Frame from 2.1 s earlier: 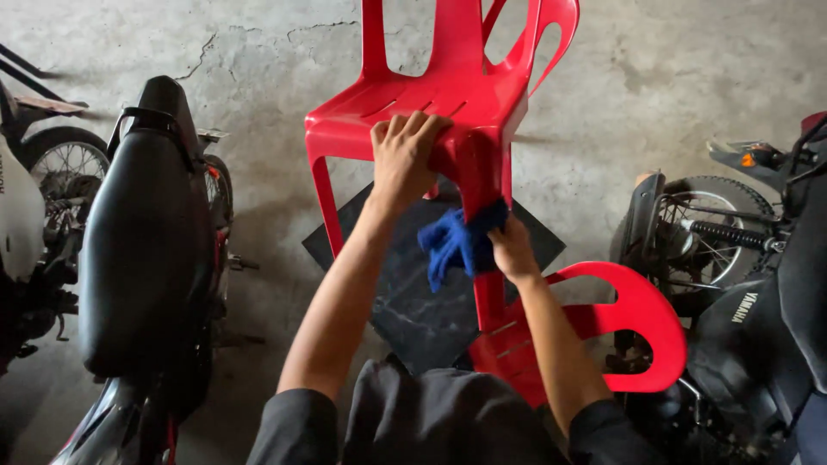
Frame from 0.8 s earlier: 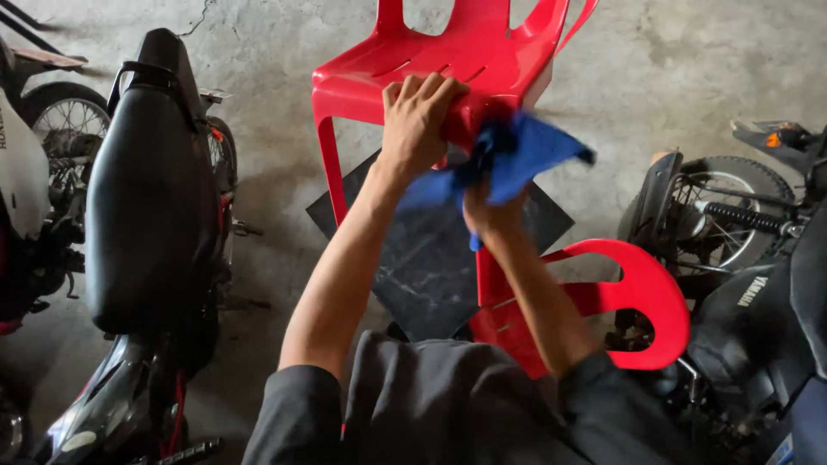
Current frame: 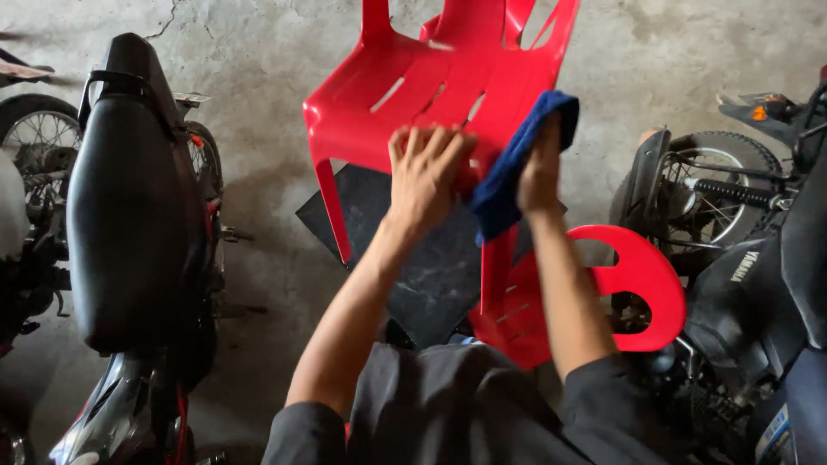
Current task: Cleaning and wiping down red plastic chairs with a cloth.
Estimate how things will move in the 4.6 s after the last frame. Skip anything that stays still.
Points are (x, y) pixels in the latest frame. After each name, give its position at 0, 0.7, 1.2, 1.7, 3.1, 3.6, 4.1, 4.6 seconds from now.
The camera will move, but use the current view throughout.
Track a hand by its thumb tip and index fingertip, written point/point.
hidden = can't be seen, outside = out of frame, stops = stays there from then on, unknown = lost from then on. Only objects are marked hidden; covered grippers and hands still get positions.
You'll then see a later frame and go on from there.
red plastic chair: (446, 88) (423, 154) (438, 157) (424, 149) (453, 152) (467, 140) (463, 135) (460, 162)
blue cloth: (517, 161) (489, 173) (375, 136) (393, 241) outside outside outside outside
left hand: (462, 168)/(471, 139) (461, 280)/(468, 238) (365, 206)/(354, 186) (377, 232)/(383, 208) outside outside outside (623, 9)/outside
right hand: (533, 133)/(552, 102) (458, 202)/(476, 172) (357, 171)/(365, 138) (399, 247)/(387, 237) outside outside outside (602, 62)/(603, 62)

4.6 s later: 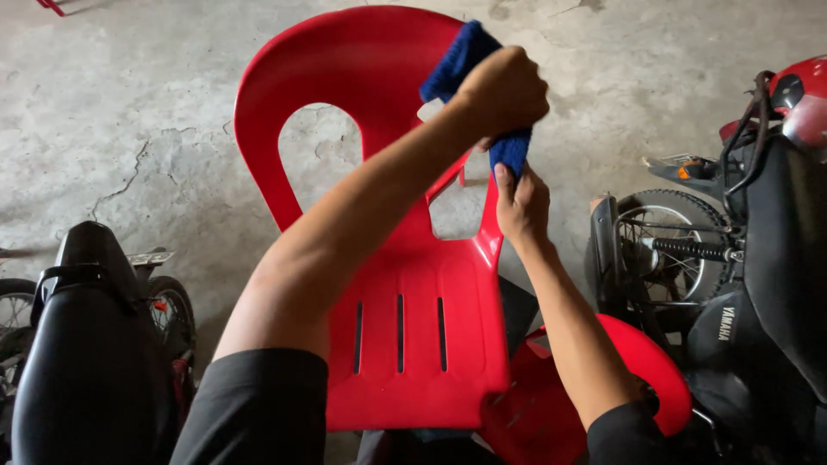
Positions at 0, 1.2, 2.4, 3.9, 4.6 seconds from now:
red plastic chair: (403, 265) (359, 290) (352, 252) (387, 274) (394, 245)
blue cloth: (476, 78) (469, 298) (318, 42) (286, 166) (329, 245)
left hand: (508, 117)/(506, 111) (450, 332)/(455, 252) (311, 45)/(278, 15) (306, 219)/(299, 218) (325, 266)/(307, 251)
right hand: (502, 164)/(506, 159) (489, 303)/(499, 266) (354, 45)/outside (275, 198)/(276, 191) (339, 256)/(329, 237)

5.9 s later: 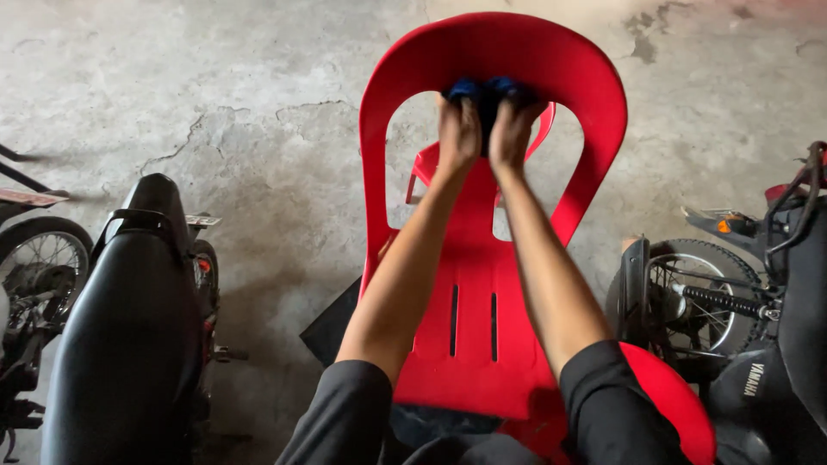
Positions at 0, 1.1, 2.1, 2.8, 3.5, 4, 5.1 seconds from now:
red plastic chair: (474, 252) (472, 248) (466, 236) (446, 243) (447, 246) (473, 242) (488, 233)
blue cloth: (487, 103) (476, 206) (458, 249) (431, 234) (396, 235) (491, 322) (441, 310)
left hand: (458, 92)/(464, 104) (456, 210)/(446, 204) (427, 312)/(420, 289) (378, 296)/(364, 268) (374, 297)/(367, 274) (391, 287)/(385, 269) (405, 277)/(406, 263)
right hand: (516, 101)/(529, 87) (482, 215)/(483, 211) (445, 252)/(465, 221) (407, 228)/(433, 198) (380, 227)/(391, 205) (480, 343)/(482, 295) (445, 340)/(437, 297)

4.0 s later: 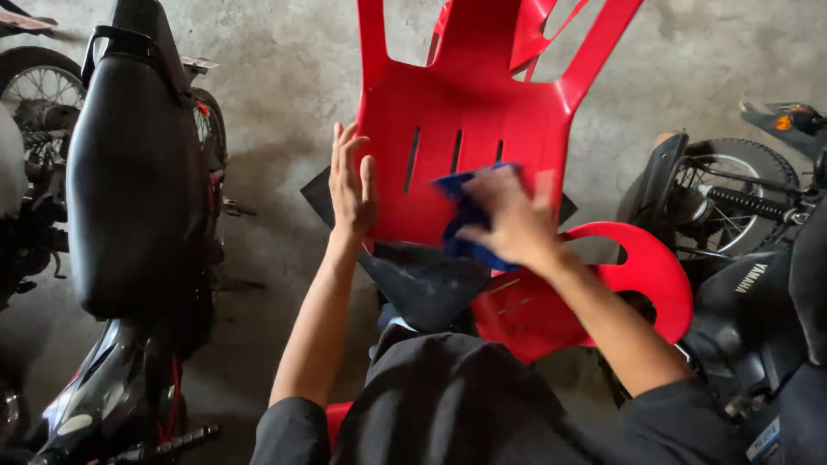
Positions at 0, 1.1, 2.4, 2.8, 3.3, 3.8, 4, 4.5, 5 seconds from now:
red plastic chair: (465, 116) (484, 108) (457, 76) (426, 43) (452, 32) (422, 32) (418, 25) (458, 14) outside
blue cloth: (476, 213) (425, 196) (531, 185) (519, 238) (472, 123) (463, 88) (454, 101) (511, 119) (519, 221)
left hand: (371, 157)/(367, 139) (387, 150)/(390, 136) (485, 178)/(498, 113) (435, 126)/(447, 50) (461, 111)/(477, 58) (437, 102)/(456, 60) (418, 92)/(431, 56) (484, 79)/(512, 20) (483, 59)/(513, 0)
right hand: (462, 233)/(470, 184) (426, 229)/(422, 181) (528, 157)/(549, 126) (510, 230)/(524, 205) (461, 171)/(482, 123) (442, 116)/(473, 45) (445, 165)/(464, 111) (492, 116)/(516, 77) (498, 239)/(514, 209)

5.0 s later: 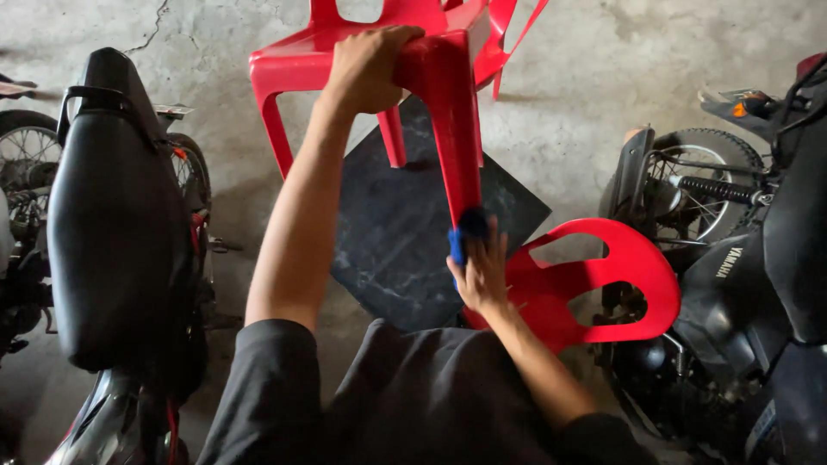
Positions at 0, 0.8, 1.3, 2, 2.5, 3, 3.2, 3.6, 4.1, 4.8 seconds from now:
red plastic chair: (401, 32) (427, 68) (422, 80) (418, 81) (409, 71) (389, 56) (402, 70) (390, 80) (368, 68) (370, 68)
blue cloth: (468, 236) (474, 220) (472, 238) (510, 248) (460, 253) (468, 253) (470, 261) (462, 198) (445, 63) (446, 166)
right hand: (449, 256)/(461, 225) (462, 241)/(473, 221) (467, 244)/(474, 231) (516, 238)/(495, 244) (462, 244)/(465, 235) (471, 223)/(470, 221) (481, 232)/(470, 235) (470, 181)/(465, 162) (412, 131)/(429, 86) (443, 142)/(444, 121)

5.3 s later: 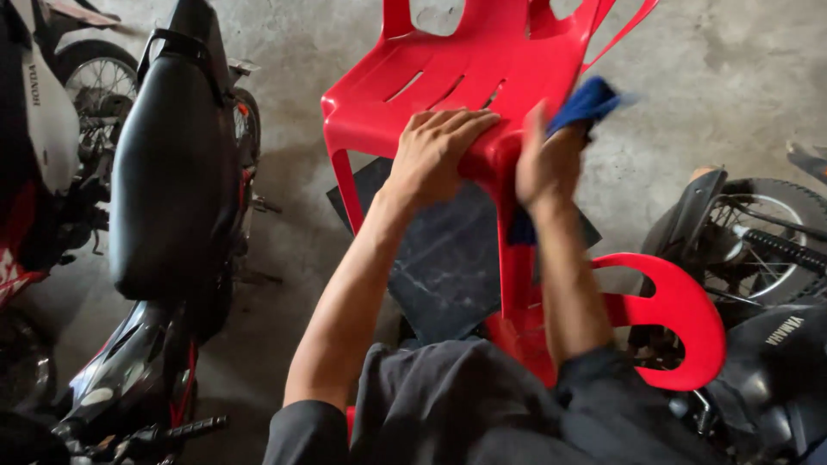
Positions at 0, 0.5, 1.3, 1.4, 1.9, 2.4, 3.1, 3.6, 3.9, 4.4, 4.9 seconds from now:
red plastic chair: (459, 84) (461, 87) (481, 114) (484, 124) (506, 129) (464, 98) (448, 78) (470, 62) (471, 70) (430, 136) (450, 160)
blue cloth: (579, 110) (565, 106) (573, 147) (589, 151) (555, 222) (522, 164) (511, 179) (556, 81) (533, 168) (498, 205) (517, 228)
left hand: (473, 169)/(494, 115) (463, 184)/(487, 122) (415, 198)/(440, 167) (396, 189)/(424, 160) (480, 232)/(515, 173) (423, 139)/(413, 115) (411, 107)/(397, 78) (433, 89)/(428, 56) (438, 77)/(439, 46) (472, 182)/(467, 144) (511, 268)/(495, 246)
right hand: (531, 111)/(559, 99) (528, 113)/(561, 88) (649, 114)/(632, 86) (664, 122)/(652, 100) (653, 139)/(619, 138) (471, 214)/(518, 169) (468, 235)/(512, 177) (531, 137)/(555, 86) (534, 192)/(542, 160) (494, 215)/(500, 203) (508, 251)/(507, 225)

